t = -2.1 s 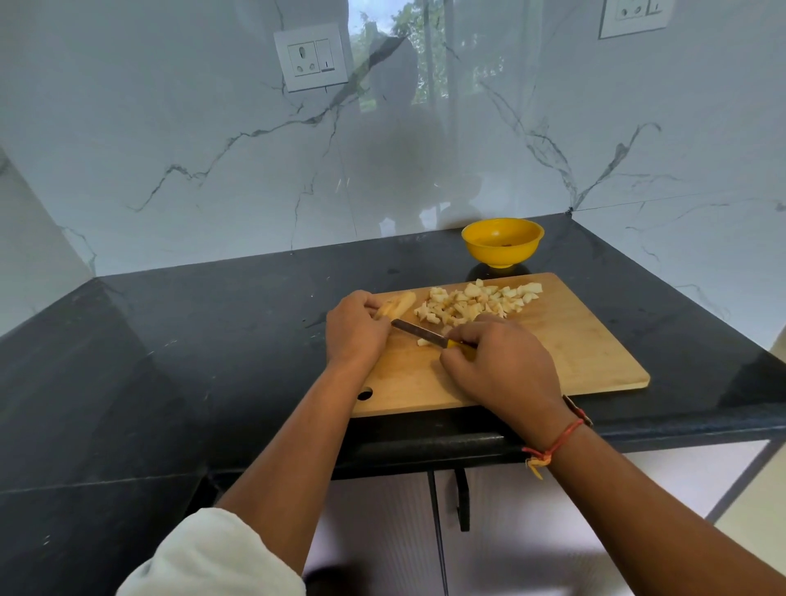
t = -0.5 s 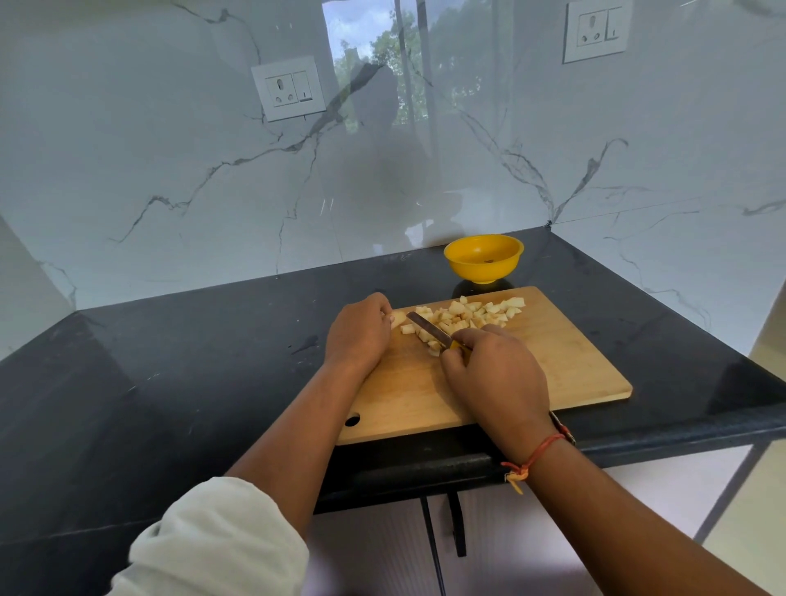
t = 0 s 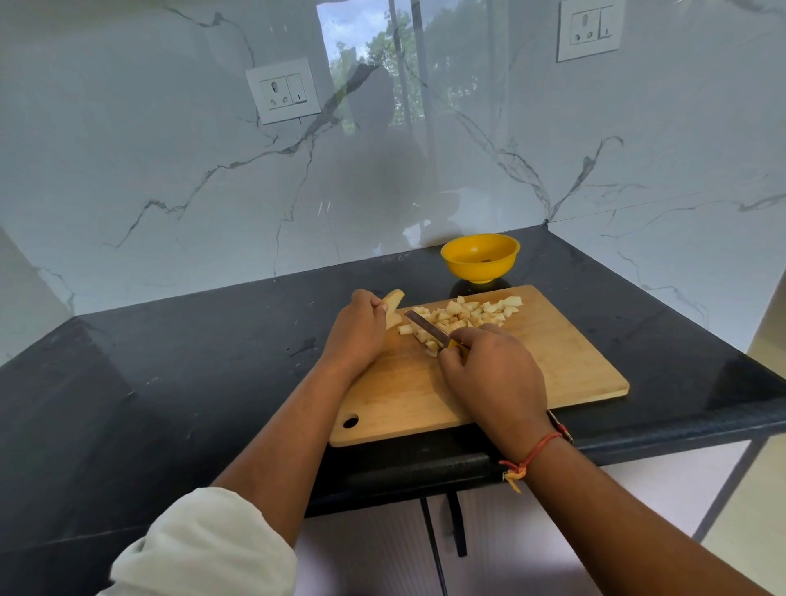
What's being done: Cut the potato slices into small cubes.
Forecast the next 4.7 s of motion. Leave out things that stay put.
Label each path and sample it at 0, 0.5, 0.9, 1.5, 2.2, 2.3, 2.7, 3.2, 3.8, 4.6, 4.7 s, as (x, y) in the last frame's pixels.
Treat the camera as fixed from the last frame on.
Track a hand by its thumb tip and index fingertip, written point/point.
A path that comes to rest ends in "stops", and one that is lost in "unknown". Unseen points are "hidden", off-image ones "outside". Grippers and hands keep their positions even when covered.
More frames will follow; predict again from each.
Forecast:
yellow-handled knife: (443, 338) (442, 335) (431, 357) (419, 352) (445, 364) (439, 354) (405, 359) stops
potato slice: (391, 304) (387, 348) (387, 370) (389, 369) stops
left hand: (382, 300)/(380, 304) (376, 339)/(367, 328) (387, 376)/(377, 357) (401, 381)/(380, 356) (403, 376)/(379, 354) (402, 376)/(378, 354) (402, 377)/(381, 352) (400, 380)/(390, 365) (410, 377)/(404, 366) (409, 373)/(388, 363) (407, 372)/(386, 363)
right hand: (448, 339)/(449, 334) (446, 338)/(445, 329) (434, 356)/(425, 334) (422, 348)/(415, 329) (448, 355)/(451, 362) (440, 349)/(441, 346) (410, 357)/(401, 349) (396, 366)/(396, 355) (405, 368)/(399, 356) stops

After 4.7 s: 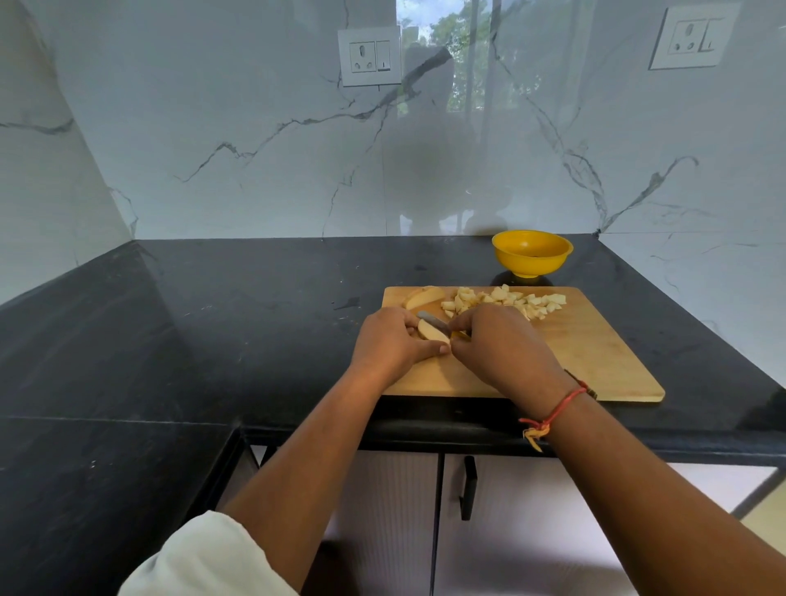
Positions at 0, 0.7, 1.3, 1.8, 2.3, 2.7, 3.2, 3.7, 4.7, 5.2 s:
yellow-handled knife: (450, 329) (453, 335) (467, 349) (476, 360) (498, 351) (472, 327) (479, 332) (478, 333) (484, 328) (486, 341)
potato slice: (432, 332) (433, 333) (429, 330) (432, 330) (434, 331) (437, 333) (440, 331) (441, 332) (454, 339) (442, 335)
left hand: (449, 342)/(428, 331) (442, 341)/(424, 343) (441, 340)/(423, 330) (440, 341)/(421, 324) (440, 341)/(420, 317) (435, 337)/(426, 311) (444, 338)/(433, 309) (426, 343)/(433, 308) (449, 337)/(451, 335) (450, 331)/(445, 325)
right hand: (448, 333)/(443, 322) (453, 335)/(449, 330) (478, 353)/(463, 347) (486, 364)/(473, 354) (510, 352)/(489, 328) (478, 332)/(480, 310) (485, 337)/(488, 316) (484, 336)/(487, 319) (490, 333)/(491, 315) (491, 343)/(491, 321)

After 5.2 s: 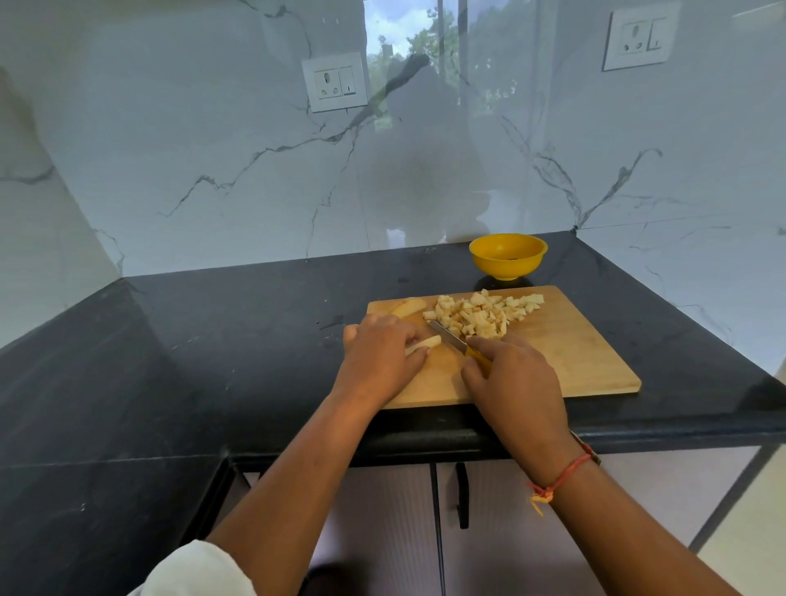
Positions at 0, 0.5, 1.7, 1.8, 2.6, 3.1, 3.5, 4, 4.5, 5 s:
yellow-handled knife: (464, 348) (458, 353) (454, 361) (458, 368) (452, 357) (455, 364) (461, 353) (444, 355) (466, 356) (444, 358)
left hand: (430, 341)/(426, 336) (429, 334)/(431, 336) (429, 333)/(427, 336) (429, 333)/(427, 334) (424, 337)/(417, 324) (426, 335)/(415, 323) (422, 338)/(414, 319) (417, 339)/(415, 326) (423, 337)/(416, 325) (412, 338)/(408, 322)
right hand: (469, 350)/(468, 328) (462, 360)/(455, 340) (461, 375)/(452, 364) (468, 381)/(457, 364) (455, 363)/(447, 347) (464, 374)/(451, 364) (467, 365)/(455, 345) (446, 356)/(436, 338) (475, 373)/(464, 357) (450, 366)/(439, 348)

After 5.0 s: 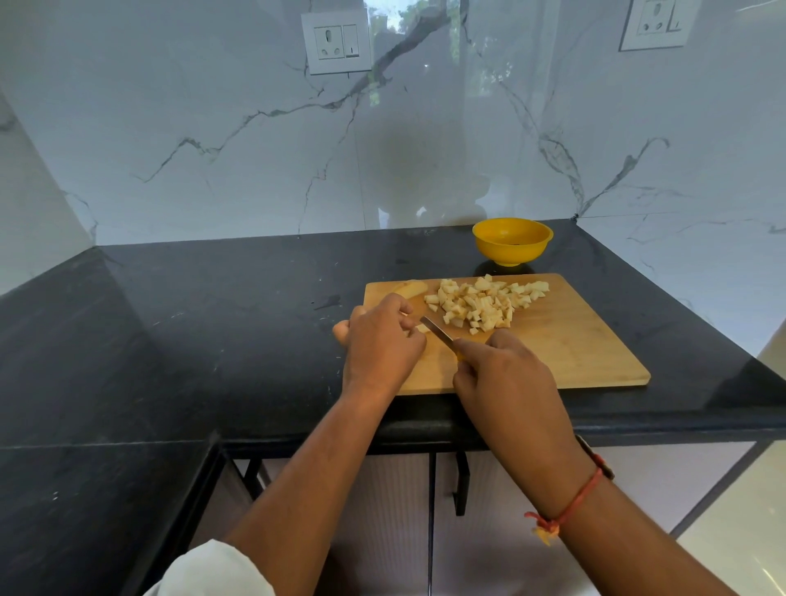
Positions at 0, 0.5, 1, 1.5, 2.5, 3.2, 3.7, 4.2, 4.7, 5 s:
yellow-handled knife: (452, 344) (452, 350) (454, 346) (440, 345) (440, 347) (441, 352) (437, 352) (449, 348) (470, 342) (459, 341)
left hand: (415, 322)/(411, 305) (418, 320)/(411, 306) (414, 322)/(405, 301) (415, 322)/(409, 306) (412, 331)/(410, 311) (407, 329)/(404, 306) (410, 328)/(405, 308) (394, 315)/(401, 302) (396, 319)/(395, 306) (404, 319)/(395, 308)
right hand: (458, 353)/(446, 334) (461, 360)/(448, 343) (459, 359)/(449, 337) (449, 354)/(435, 342) (445, 352)/(434, 343) (446, 363)/(435, 346) (442, 355)/(430, 340) (453, 364)/(444, 337) (477, 350)/(469, 336) (461, 349)/(455, 329)

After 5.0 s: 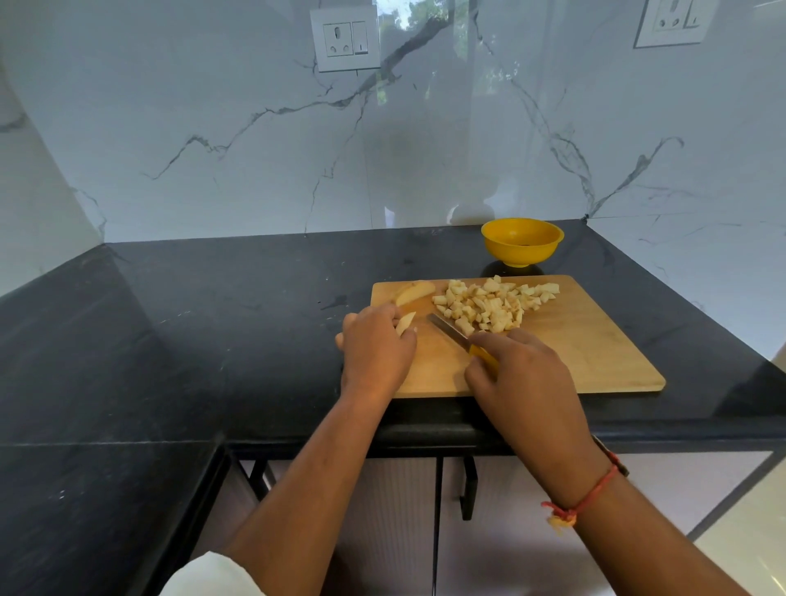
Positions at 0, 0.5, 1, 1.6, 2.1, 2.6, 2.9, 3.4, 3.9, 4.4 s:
yellow-handled knife: (468, 344) (461, 341) (445, 338) (463, 340) (441, 344) (444, 347) (464, 338) (447, 346) (441, 345) (458, 340)
right hand: (470, 352)/(464, 331) (462, 349)/(458, 320) (447, 342)/(439, 330) (470, 358)/(461, 332) (447, 350)/(436, 339) (457, 356)/(442, 340) (473, 355)/(461, 336) (453, 356)/(440, 330) (446, 350)/(434, 337) (471, 357)/(456, 335)

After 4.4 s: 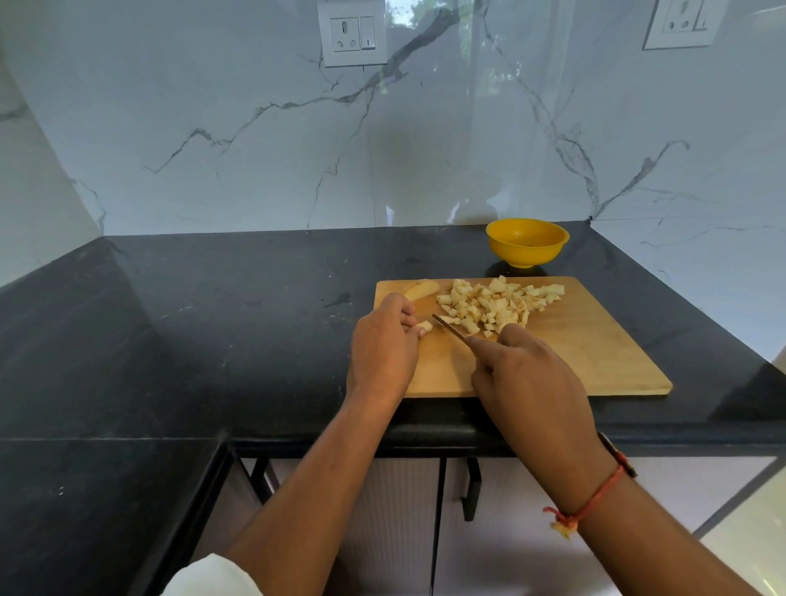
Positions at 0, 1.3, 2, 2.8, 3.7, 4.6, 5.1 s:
yellow-handled knife: (464, 339) (457, 346) (443, 343) (446, 347) (468, 342) (484, 333) (472, 329)
left hand: (422, 323)/(417, 309) (423, 326)/(414, 311) (414, 327)/(415, 312) (414, 323)/(411, 312) (419, 320)/(415, 304) (401, 313)/(401, 302) (420, 299)/(412, 279)
right hand: (477, 357)/(463, 335) (471, 354)/(454, 341) (448, 347)/(434, 339) (456, 354)/(442, 342) (476, 358)/(462, 328) (490, 338)/(481, 315) (476, 334)/(475, 314)

